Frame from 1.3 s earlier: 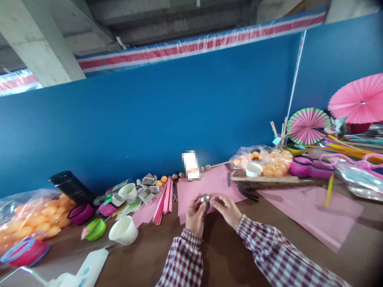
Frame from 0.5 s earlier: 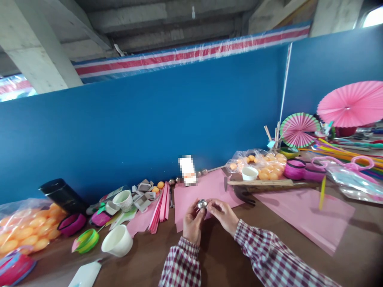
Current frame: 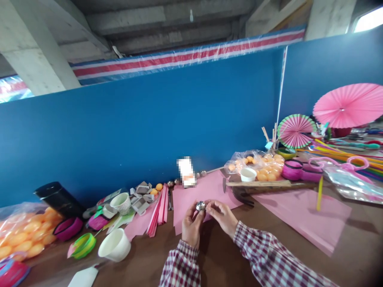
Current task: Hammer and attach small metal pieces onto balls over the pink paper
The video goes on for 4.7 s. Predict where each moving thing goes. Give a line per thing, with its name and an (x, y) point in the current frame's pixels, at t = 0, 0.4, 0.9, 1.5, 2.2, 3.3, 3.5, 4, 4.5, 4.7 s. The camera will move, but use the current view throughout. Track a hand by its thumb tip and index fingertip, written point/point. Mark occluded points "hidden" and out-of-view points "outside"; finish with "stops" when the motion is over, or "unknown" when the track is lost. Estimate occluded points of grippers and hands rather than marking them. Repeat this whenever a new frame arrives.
silver metal-studded ball: (200, 206) (201, 206) (202, 207) (202, 207) (201, 207) (202, 208) (200, 208) (189, 212) (154, 228) (146, 225)
left hand: (202, 212)/(197, 201) (198, 210)/(196, 200) (200, 211)/(198, 200) (200, 210)/(198, 200) (200, 211)/(198, 200) (201, 211)/(198, 202) (200, 210)/(197, 202) (189, 211)/(188, 207) (158, 223)/(155, 221) (148, 213)/(145, 214)
right hand: (208, 207)/(208, 211) (209, 206)/(209, 209) (209, 207)/(208, 211) (208, 209)/(208, 213) (208, 209)/(208, 213) (208, 210)/(207, 212) (210, 205)/(210, 209) (216, 204)/(214, 205) (217, 203)/(216, 203) (217, 202)/(216, 202)

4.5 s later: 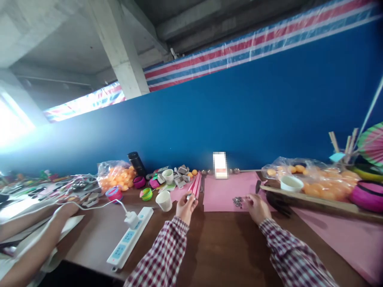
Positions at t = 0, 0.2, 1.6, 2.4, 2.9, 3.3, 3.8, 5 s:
silver metal-studded ball: (190, 198) (184, 194) hidden hidden (245, 169) stops
left hand: (193, 195)/(191, 193) (187, 186)/(185, 186) unknown

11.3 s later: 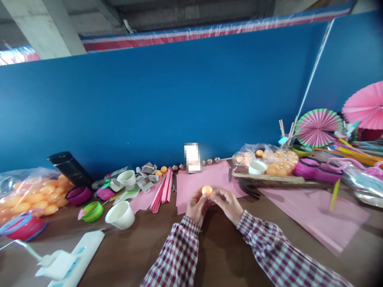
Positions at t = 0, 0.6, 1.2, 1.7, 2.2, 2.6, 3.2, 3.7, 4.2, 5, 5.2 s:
left hand: (206, 194)/(205, 186) (207, 194)/(205, 185) (208, 196)/(207, 187) (208, 194)/(209, 189) (207, 193)/(210, 191) stops
right hand: (212, 196)/(212, 199) (212, 197)/(213, 197) (212, 197)/(210, 188) (212, 196)/(210, 188) (211, 198)/(210, 190) (209, 201)/(207, 190) (208, 201)/(207, 192) (208, 201)/(207, 192) (209, 201)/(207, 192) (208, 202)/(207, 193) (210, 198)/(208, 189)

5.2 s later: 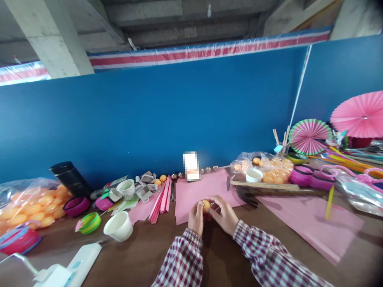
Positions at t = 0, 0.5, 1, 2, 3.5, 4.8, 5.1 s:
orange ball: (206, 206) (195, 205) stops
left hand: (201, 201)/(208, 202) (188, 199)/(197, 201) stops
right hand: (208, 207)/(206, 198) (220, 197)/(215, 192) (219, 201)/(212, 199) (219, 203)/(210, 202) (219, 204)/(211, 206) (222, 198)/(217, 197) (216, 202)/(211, 200)

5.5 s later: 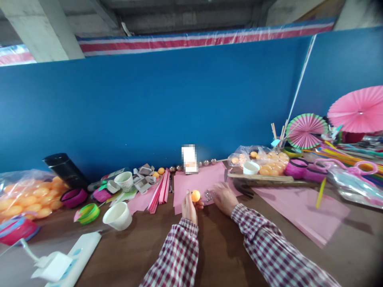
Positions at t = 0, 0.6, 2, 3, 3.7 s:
right hand: (215, 192)/(210, 191) (220, 191)/(216, 190) stops

